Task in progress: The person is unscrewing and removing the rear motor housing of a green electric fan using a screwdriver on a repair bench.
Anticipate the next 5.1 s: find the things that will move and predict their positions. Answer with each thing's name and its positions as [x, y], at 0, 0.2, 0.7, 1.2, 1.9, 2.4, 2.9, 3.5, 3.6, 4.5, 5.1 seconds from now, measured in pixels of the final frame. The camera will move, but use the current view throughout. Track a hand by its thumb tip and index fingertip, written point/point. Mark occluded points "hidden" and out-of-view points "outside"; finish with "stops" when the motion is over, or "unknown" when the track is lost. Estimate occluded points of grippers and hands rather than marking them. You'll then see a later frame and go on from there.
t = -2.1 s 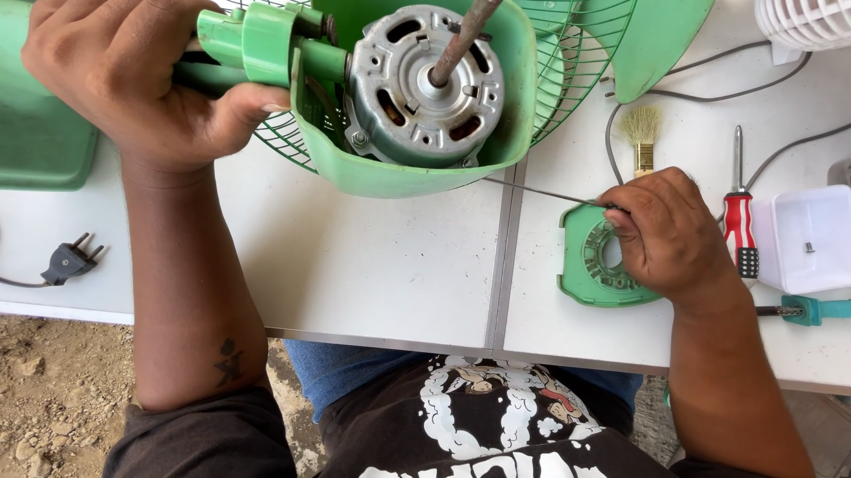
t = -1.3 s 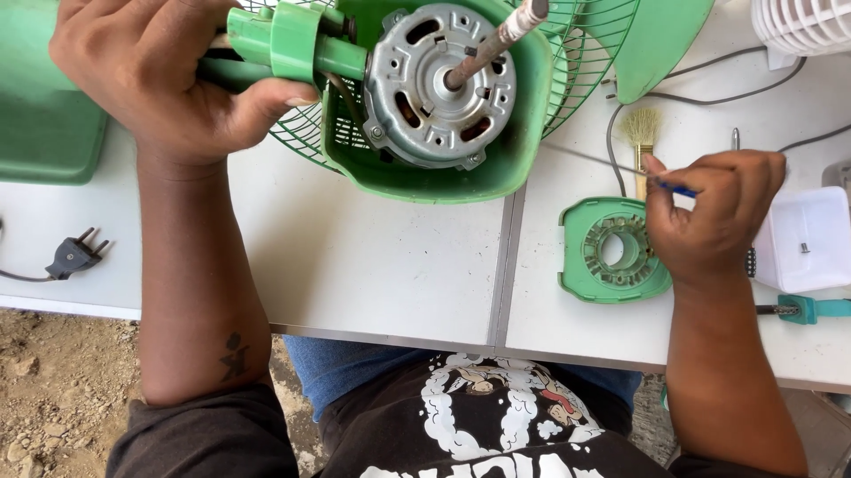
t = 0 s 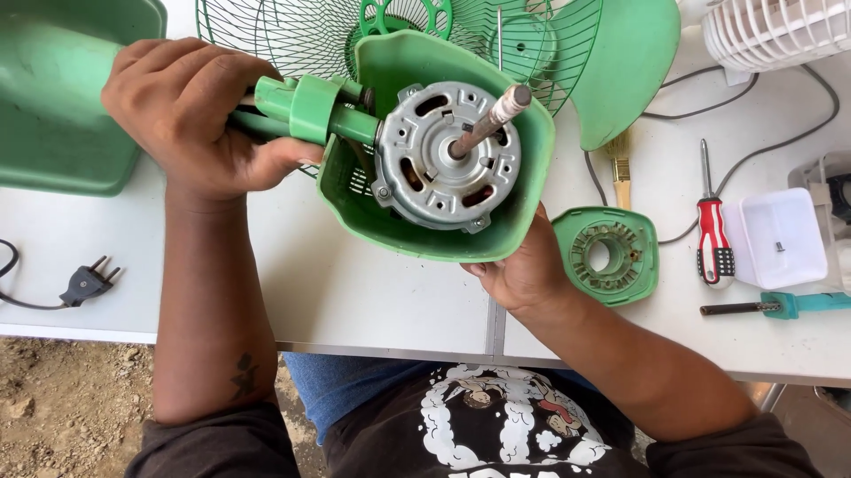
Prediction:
green fan body with motor housing: [436, 149] [443, 152] [453, 159] [453, 159] [493, 160] [519, 279] [500, 270] [507, 234] [505, 216] [519, 201] [514, 203]
long blue-handled screwdriver: [500, 40] [523, 45] [542, 59] [500, 52] [557, 243] [599, 305] [622, 244] [654, 233] [657, 219] [684, 251] [721, 299]
small green oscillation knob: hidden hidden hidden hidden hidden [583, 380] [579, 317] [600, 253] [600, 236] [618, 218] [617, 223]
left hand: [323, 154]/[261, 84] [331, 162]/[272, 92] [336, 164]/[283, 96] [344, 162]/[282, 96] [379, 109]/[237, 150] [468, 180]/[353, 226] [466, 197]/[371, 245] [465, 123]/[430, 108] [480, 243]/[502, 33] [499, 288]/[558, 129] [495, 291]/[541, 113]
right hand: [489, 201]/[483, 206] [501, 176]/[479, 136] [511, 192]/[493, 171] [498, 201]/[476, 209] [528, 264]/[528, 261] [585, 406]/[599, 366] [580, 326]/[596, 317] [615, 241]/[613, 296] [617, 225]/[618, 273] [719, 296]/[668, 287] [765, 340]/[751, 301]

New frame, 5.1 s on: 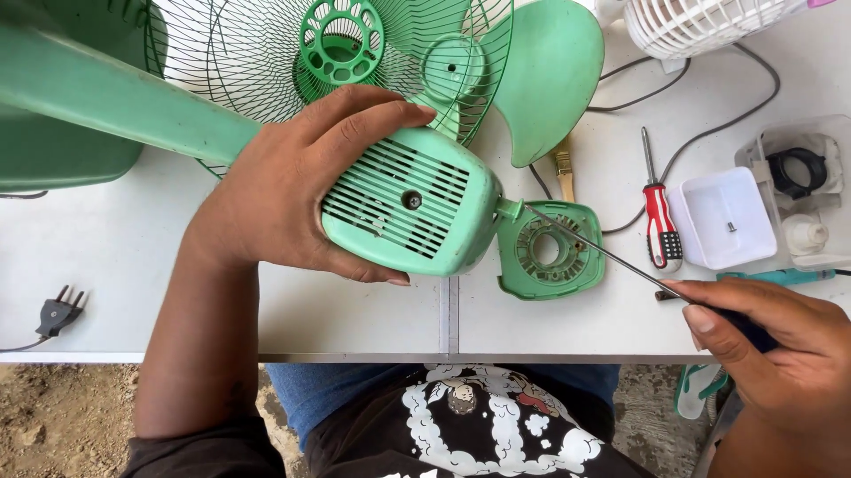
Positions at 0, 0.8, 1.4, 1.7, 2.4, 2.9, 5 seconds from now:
green fan body with motor housing: [412, 199] [409, 210] [415, 211] [419, 213] [408, 219] stops
long blue-handled screwdriver: [652, 279] [677, 274] [700, 253] [706, 263] [663, 286] [655, 285] [710, 306]
small green oscillation knob: [509, 210] [498, 218] [485, 221] [493, 222] [497, 220] [500, 221] [504, 218]
left hand: [410, 285]/[420, 114] [413, 287]/[416, 123] [418, 286]/[418, 125] [420, 287]/[424, 131] [408, 291]/[416, 136] [407, 284]/[415, 137] [410, 287]/[419, 130]
right hand: [692, 316]/[680, 279] [721, 304]/[694, 274] [769, 293]/[748, 268] [783, 310]/[768, 288] [705, 304]/[706, 319] [721, 292]/[689, 298] [779, 358]/[783, 360]

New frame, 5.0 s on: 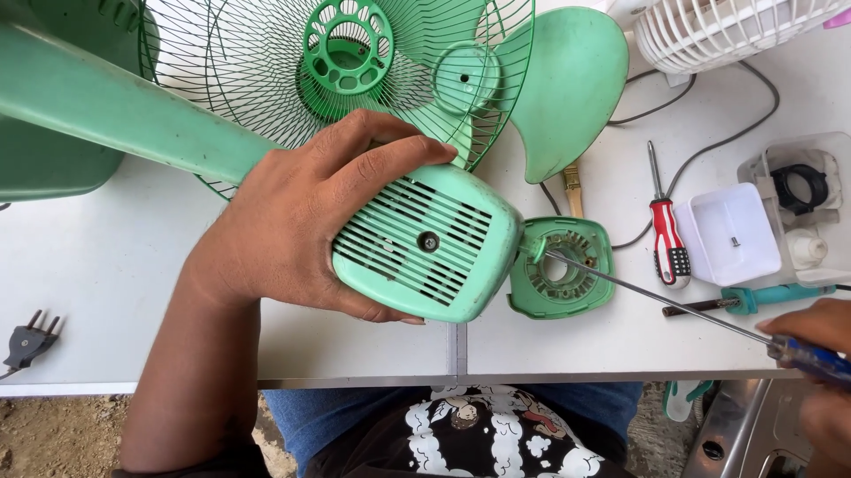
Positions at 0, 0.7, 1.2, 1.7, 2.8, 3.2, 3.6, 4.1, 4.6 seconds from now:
long blue-handled screwdriver: [711, 320] [710, 305] [696, 296] hidden [727, 183] [754, 200] [751, 278] [537, 235] [530, 223]
small green oscillation knob: [533, 248] [532, 254] [537, 254] [536, 255] [648, 231] [710, 229] [724, 221] stops
left hand: [427, 316]/[440, 152] [427, 321]/[438, 161] [431, 317]/[446, 161] [433, 323]/[446, 163] [424, 324]/[442, 165] [421, 324]/[436, 163] [427, 317]/[438, 161] [437, 321]/[448, 161] [392, 335]/[399, 152]
right hand: [782, 373]/[785, 374] [764, 342]/[782, 308] [723, 282]/[738, 271] unknown

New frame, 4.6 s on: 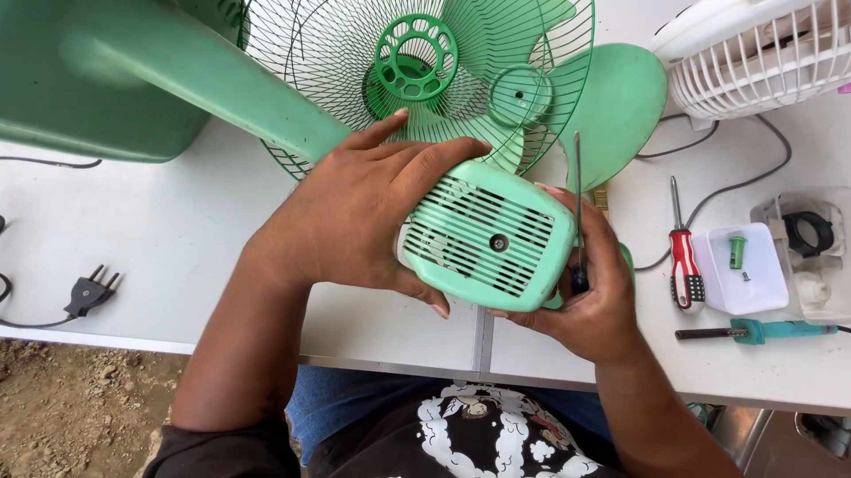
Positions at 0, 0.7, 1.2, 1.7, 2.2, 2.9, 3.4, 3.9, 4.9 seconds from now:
green fan body with motor housing: [489, 239] [523, 273] [539, 333] [537, 299] [532, 292] [546, 285] [544, 294] [546, 289] [550, 287]
long blue-handled screwdriver: [578, 226] [666, 253] [747, 356] [665, 287] [655, 274] [647, 238] [628, 260] [673, 258] [640, 232]
red stars-and-stripes screwdriver: [682, 255] [682, 255] [682, 255] [682, 255] [682, 255] [682, 255] [682, 255] [682, 255] [780, 239]
left hand: [443, 314]/[479, 147] [344, 170]/[355, 212] [394, 280]/[383, 291] [416, 264]/[397, 281] [424, 247]/[443, 246] [519, 356]/[492, 208] [501, 330]/[490, 220] stops
right hand: [497, 312]/[554, 195] [522, 333]/[572, 227] [549, 363]/[628, 284] [543, 339]/[587, 272] [544, 332]/[588, 265] [549, 342]/[603, 263] [571, 359]/[605, 274] [668, 307]/[661, 270] [775, 263]/[787, 278]

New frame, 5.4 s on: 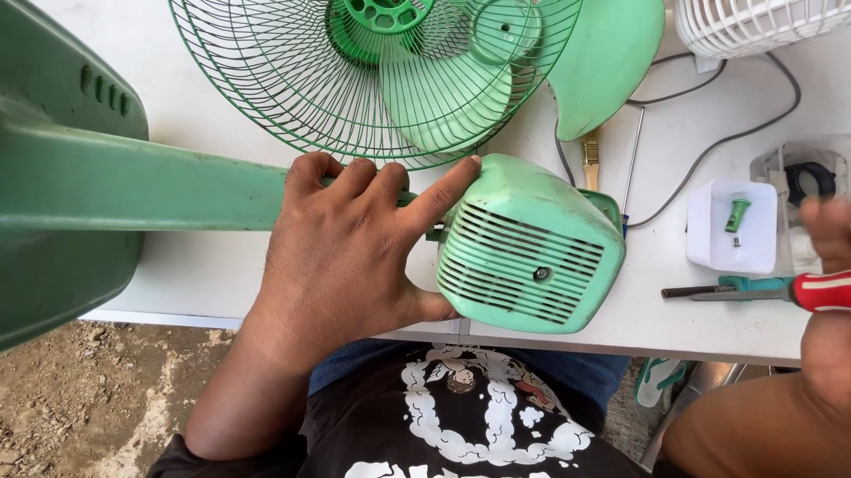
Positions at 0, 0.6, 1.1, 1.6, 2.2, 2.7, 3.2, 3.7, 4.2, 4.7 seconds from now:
green fan body with motor housing: [529, 246] [535, 242] [530, 245] [492, 233] [520, 235] [516, 233] [525, 230] [521, 219] [531, 201] [531, 202]
red stars-and-stripes screwdriver: [787, 184] [802, 169] [781, 215] [672, 373] [743, 418] [720, 318] [786, 251] [747, 341] [798, 227] [801, 140]
left hand: [467, 297]/[467, 163] [479, 301]/[473, 158] [487, 317]/[473, 158] [483, 317]/[465, 151] [484, 315]/[461, 147] [485, 313]/[461, 144] [485, 313]/[462, 142] [485, 304]/[455, 137] [492, 291]/[457, 123] [488, 289]/[453, 126]

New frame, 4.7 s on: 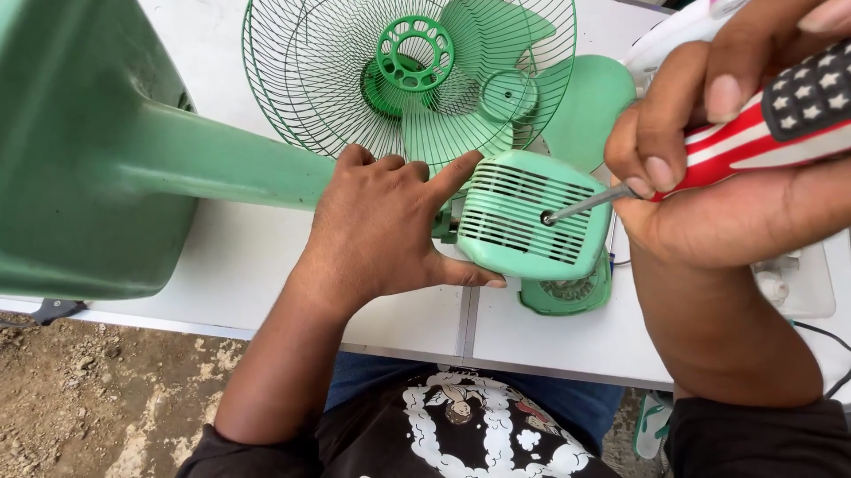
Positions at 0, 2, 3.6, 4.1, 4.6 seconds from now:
green fan body with motor housing: [535, 216] [530, 216] [533, 219] [535, 231] [535, 240]
red stars-and-stripes screwdriver: [718, 149] [675, 178] [668, 148] [635, 155] hidden
left hand: [498, 290]/[471, 155] [494, 291]/[466, 158] [497, 298]/[471, 162] [497, 306]/[470, 168] [497, 311]/[472, 176]
right hand: outside/[792, 43] [849, 290]/[751, 126] [837, 153]/[808, 151] [749, 95]/[689, 54] unknown

